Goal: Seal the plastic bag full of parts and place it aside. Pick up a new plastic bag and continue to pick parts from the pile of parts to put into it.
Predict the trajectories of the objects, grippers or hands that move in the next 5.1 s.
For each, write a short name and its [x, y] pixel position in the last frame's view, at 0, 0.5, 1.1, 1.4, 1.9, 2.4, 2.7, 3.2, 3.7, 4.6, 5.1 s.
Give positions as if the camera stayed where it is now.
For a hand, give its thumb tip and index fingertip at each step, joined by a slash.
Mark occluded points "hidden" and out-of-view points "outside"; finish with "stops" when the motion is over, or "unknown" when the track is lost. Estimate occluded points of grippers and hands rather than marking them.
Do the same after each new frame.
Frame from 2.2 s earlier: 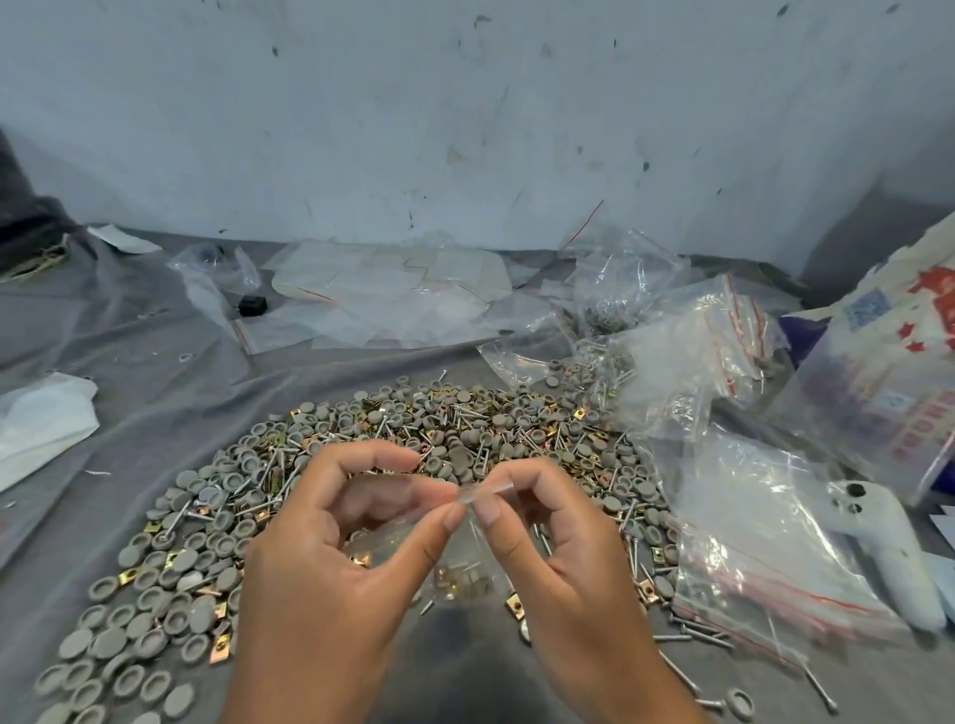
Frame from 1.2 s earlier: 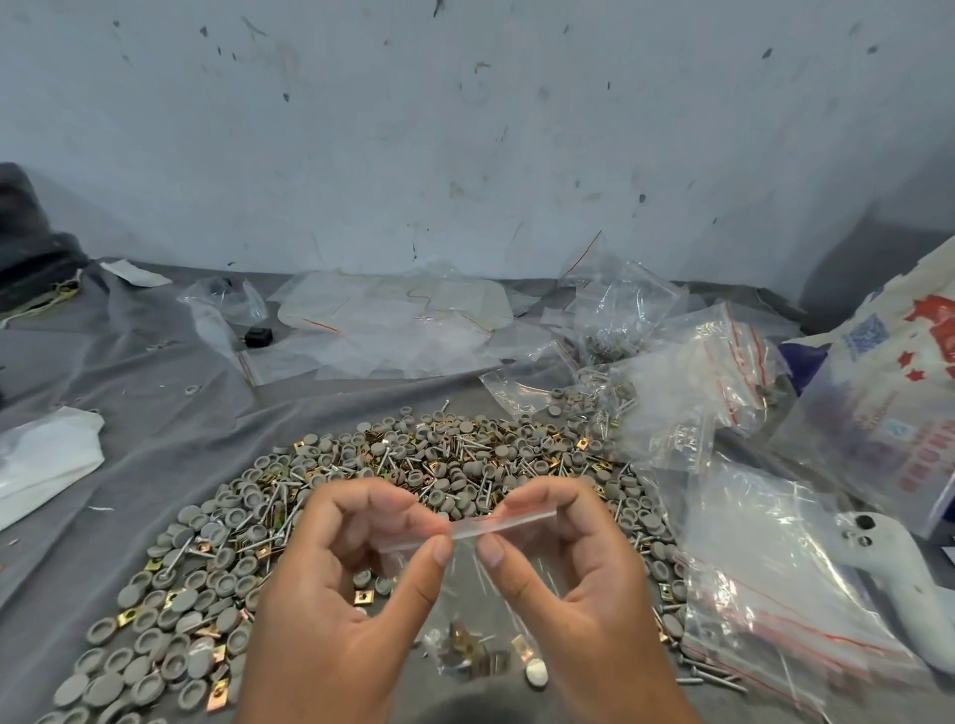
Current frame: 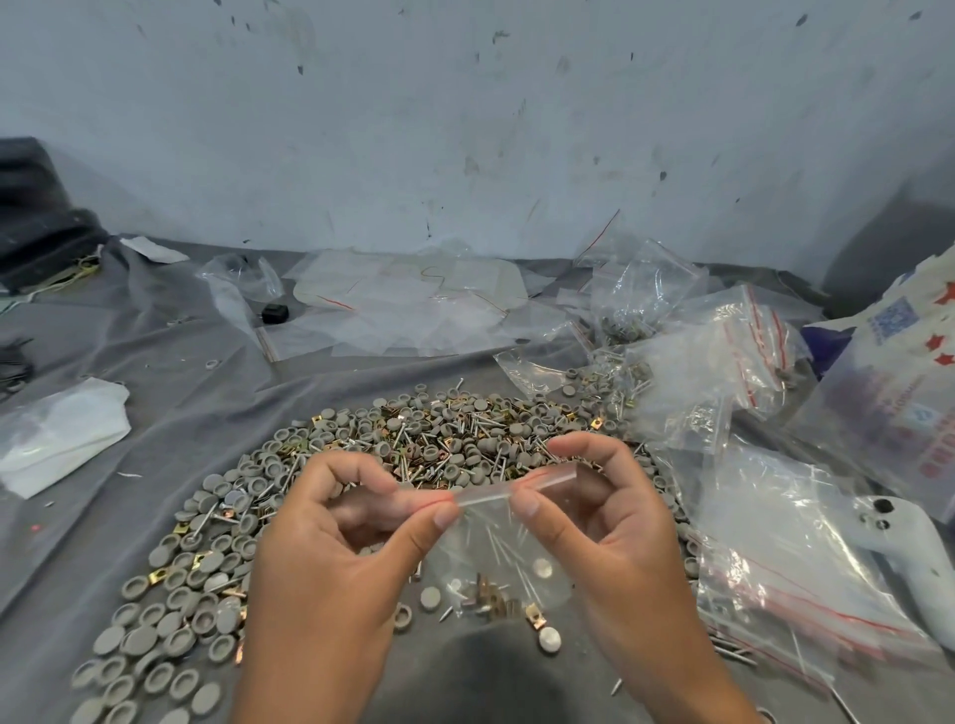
small clear zip bag: [485, 549] [482, 559] [636, 320] hidden hidden hidden hidden hidden hidden hidden hidden
small clear zip bag with red seal: hidden hidden hidden hidden [685, 471] [436, 456] [459, 475] [428, 495] [395, 512] [434, 524] [425, 525]
left hand: [463, 532]/[405, 500] [479, 518]/[401, 504] [430, 482]/[396, 449] [425, 477]/[397, 441] [533, 533]/[528, 509] [484, 517]/[467, 520] [506, 532]/[487, 525] [371, 513]/[407, 511] [396, 536]/[403, 500] [458, 557]/[442, 489] [450, 558]/[429, 479]
right hand: [523, 496]/[547, 447] [523, 501]/[546, 456] [675, 267]/[694, 256] [727, 509]/[736, 489] [716, 462]/[670, 459] [465, 500]/[492, 489] [507, 506]/[499, 526] [457, 553]/[466, 554] [450, 558]/[454, 560] [463, 506]/[461, 489] [500, 548]/[508, 543]

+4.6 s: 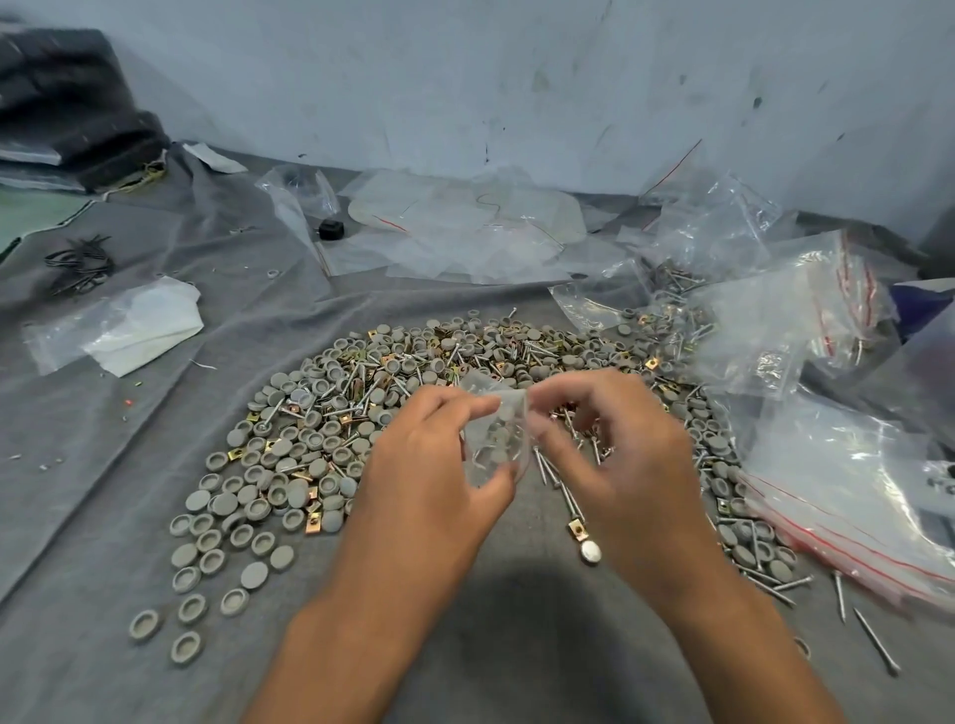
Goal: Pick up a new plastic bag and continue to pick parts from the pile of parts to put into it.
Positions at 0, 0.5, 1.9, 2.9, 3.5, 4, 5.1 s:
left hand: [518, 462]/[505, 399] [510, 463]/[493, 388] [526, 467]/[510, 390] [522, 472]/[522, 399] [529, 476]/[514, 394] stops
right hand: [532, 412]/[531, 395] [548, 467]/[556, 464] [572, 498]/[585, 497] [508, 459]/[511, 424] [681, 465]/[672, 447] [662, 482]/[650, 470] [651, 468]/[647, 461]

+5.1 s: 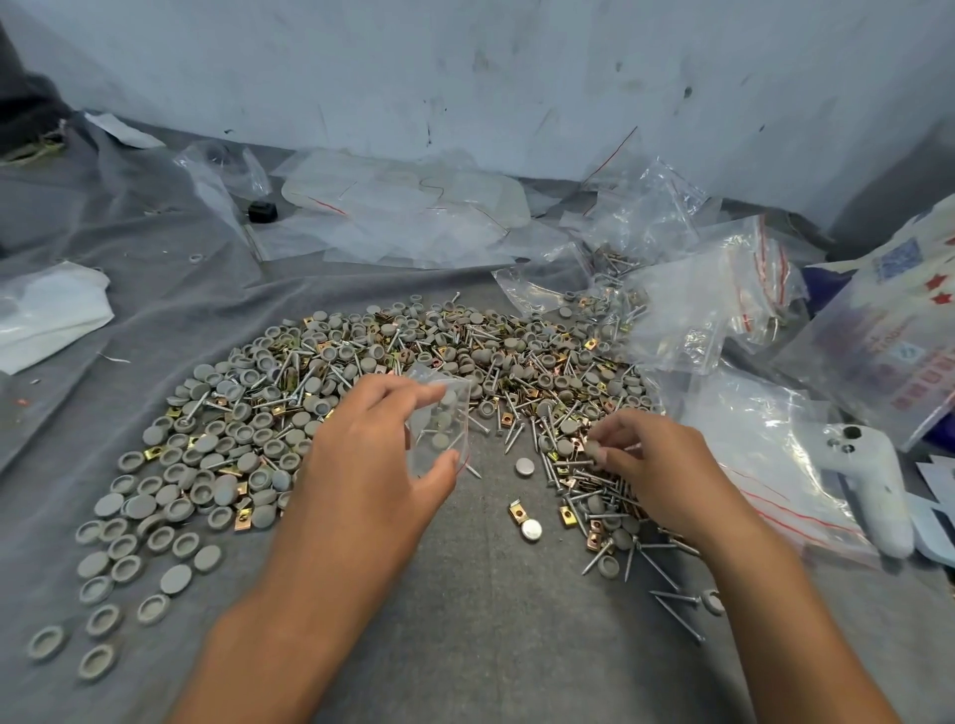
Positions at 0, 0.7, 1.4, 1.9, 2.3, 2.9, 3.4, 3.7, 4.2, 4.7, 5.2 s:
small clear zip bag with red seal: [439, 421] [441, 420] [440, 420] [441, 420] [443, 423] [457, 427] [453, 418] [186, 291] [223, 371] [234, 382] [259, 403]
gray plastic cap: [531, 528] [531, 528] [531, 528] [531, 528] [531, 528] [521, 487] hidden hidden hidden hidden hidden
left hand: [465, 461]/[450, 382] [468, 459]/[457, 379] [465, 459]/[454, 381] [464, 458]/[454, 380] [465, 459]/[457, 380] [475, 467]/[467, 387] [468, 437]/[458, 366] [218, 308]/[149, 230] [254, 395]/[226, 322] [264, 405]/[239, 330] [281, 434]/[268, 355]
right hand: [587, 444]/[583, 437] [542, 428]/[521, 412] [508, 423]/[501, 398] [523, 413]/[517, 397] [527, 460]/[525, 461] [511, 493]/[512, 496] [465, 397]/[463, 388] [320, 485]/[310, 468] [278, 522]/[273, 498] [289, 505]/[295, 486] [319, 453]/[318, 437]

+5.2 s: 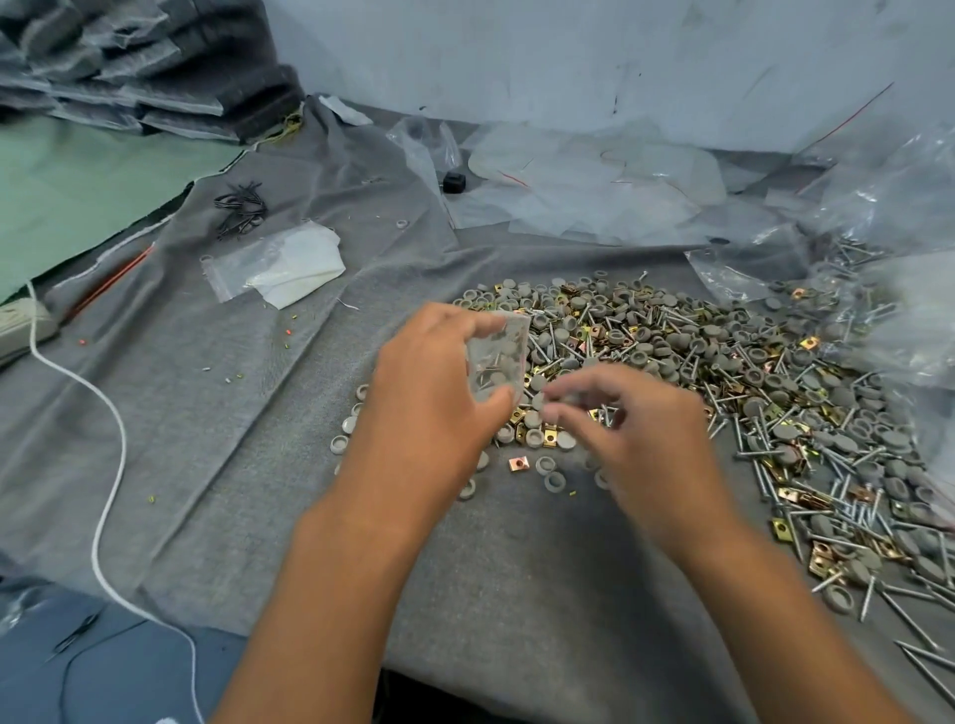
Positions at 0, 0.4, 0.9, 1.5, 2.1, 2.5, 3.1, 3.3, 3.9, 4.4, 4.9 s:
small clear zip bag with red seal: [497, 355] [518, 370] [531, 377] [489, 348] [494, 348] [511, 360] [536, 380] [536, 376] [497, 343] stops
left hand: [512, 387]/[510, 311] [533, 400]/[541, 331] [546, 407]/[547, 335] [515, 374]/[503, 302] [520, 374]/[508, 299] [531, 387]/[528, 310] [556, 399]/[561, 332] [554, 395]/[557, 326] [519, 365]/[508, 299] [513, 362]/[499, 294] [515, 363]/[507, 296]
right hand: [541, 411]/[542, 396] [527, 385]/[525, 351] [551, 399]/[569, 370] [545, 444]/[554, 417] [550, 425]/[543, 412] [587, 365]/[571, 375] [552, 367]/[543, 346] [557, 370]/[545, 354] [553, 423]/[548, 410] [532, 418]/[522, 422] [507, 450]/[504, 425]

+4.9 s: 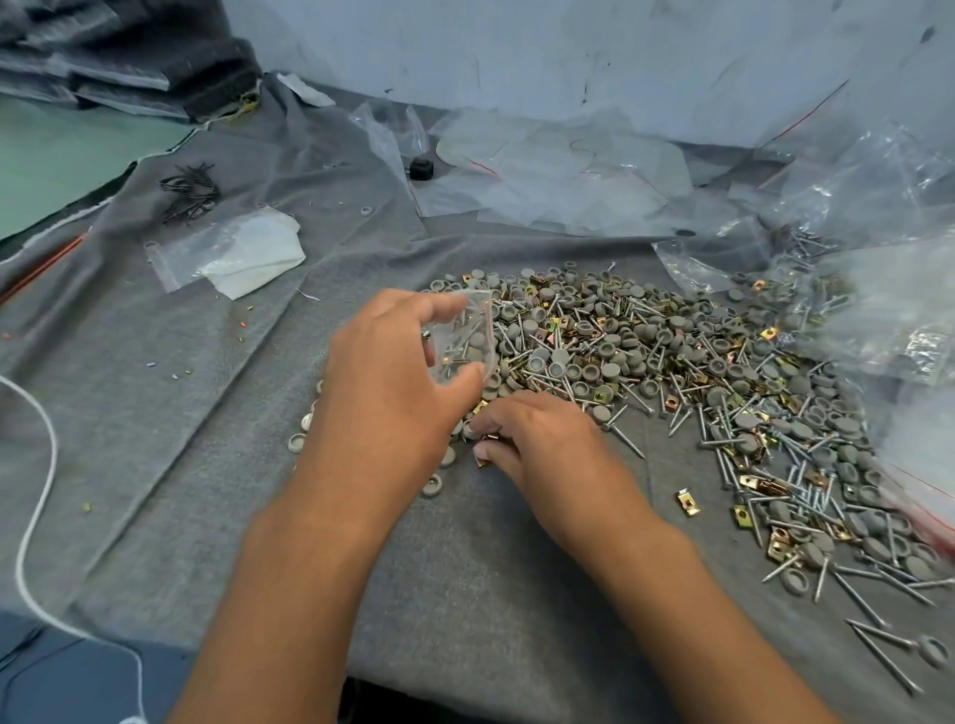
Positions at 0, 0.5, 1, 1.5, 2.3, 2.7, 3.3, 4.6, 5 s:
small clear zip bag with red seal: [463, 336] [479, 356] [461, 340] [456, 334] [470, 349] [497, 353] [630, 412] [709, 421] [727, 425]
brass clip nut: [486, 459] [486, 459] [486, 459] [506, 413] [543, 325] hidden hidden hidden hidden
left hand: [481, 356]/[472, 286] [501, 380]/[495, 303] [480, 365]/[474, 291] [477, 354]/[462, 283] [498, 377]/[492, 299] [516, 384]/[523, 313] [657, 383]/[637, 352] [732, 390]/[701, 337] [731, 385]/[678, 340]
right hand: [475, 445]/[472, 420] [539, 329]/[527, 311] [493, 437]/[492, 417] [492, 393]/[495, 399] [541, 338]/[549, 329] [521, 362]/[522, 351] [700, 356]/[684, 350] [770, 381]/[744, 381] [785, 372]/[763, 376]

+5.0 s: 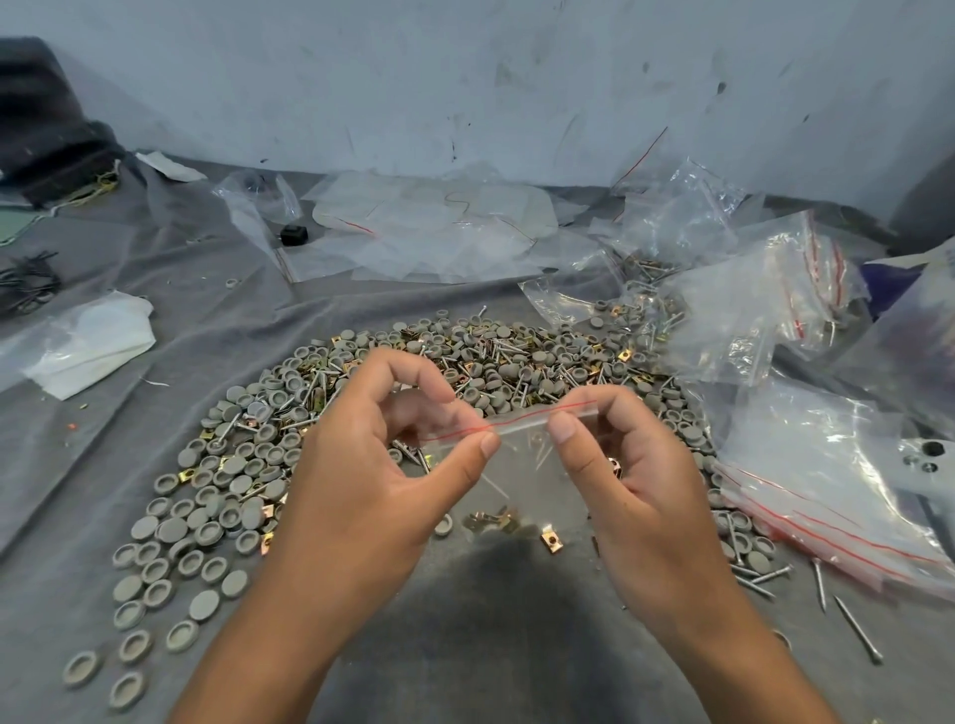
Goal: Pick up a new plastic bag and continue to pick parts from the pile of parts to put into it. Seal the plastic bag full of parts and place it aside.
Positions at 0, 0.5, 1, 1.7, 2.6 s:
small clear zip bag with red seal: [507, 475] [531, 476] [519, 481] [516, 470] [500, 492]
left hand: [499, 437]/[450, 399] [491, 434]/[412, 412] [499, 435]/[442, 407] [488, 422]/[425, 382] [523, 452]/[453, 406]
right hand: [556, 414]/[543, 419] [549, 420]/[572, 398] [513, 437]/[559, 378] [540, 420]/[584, 365] [531, 431]/[570, 395]

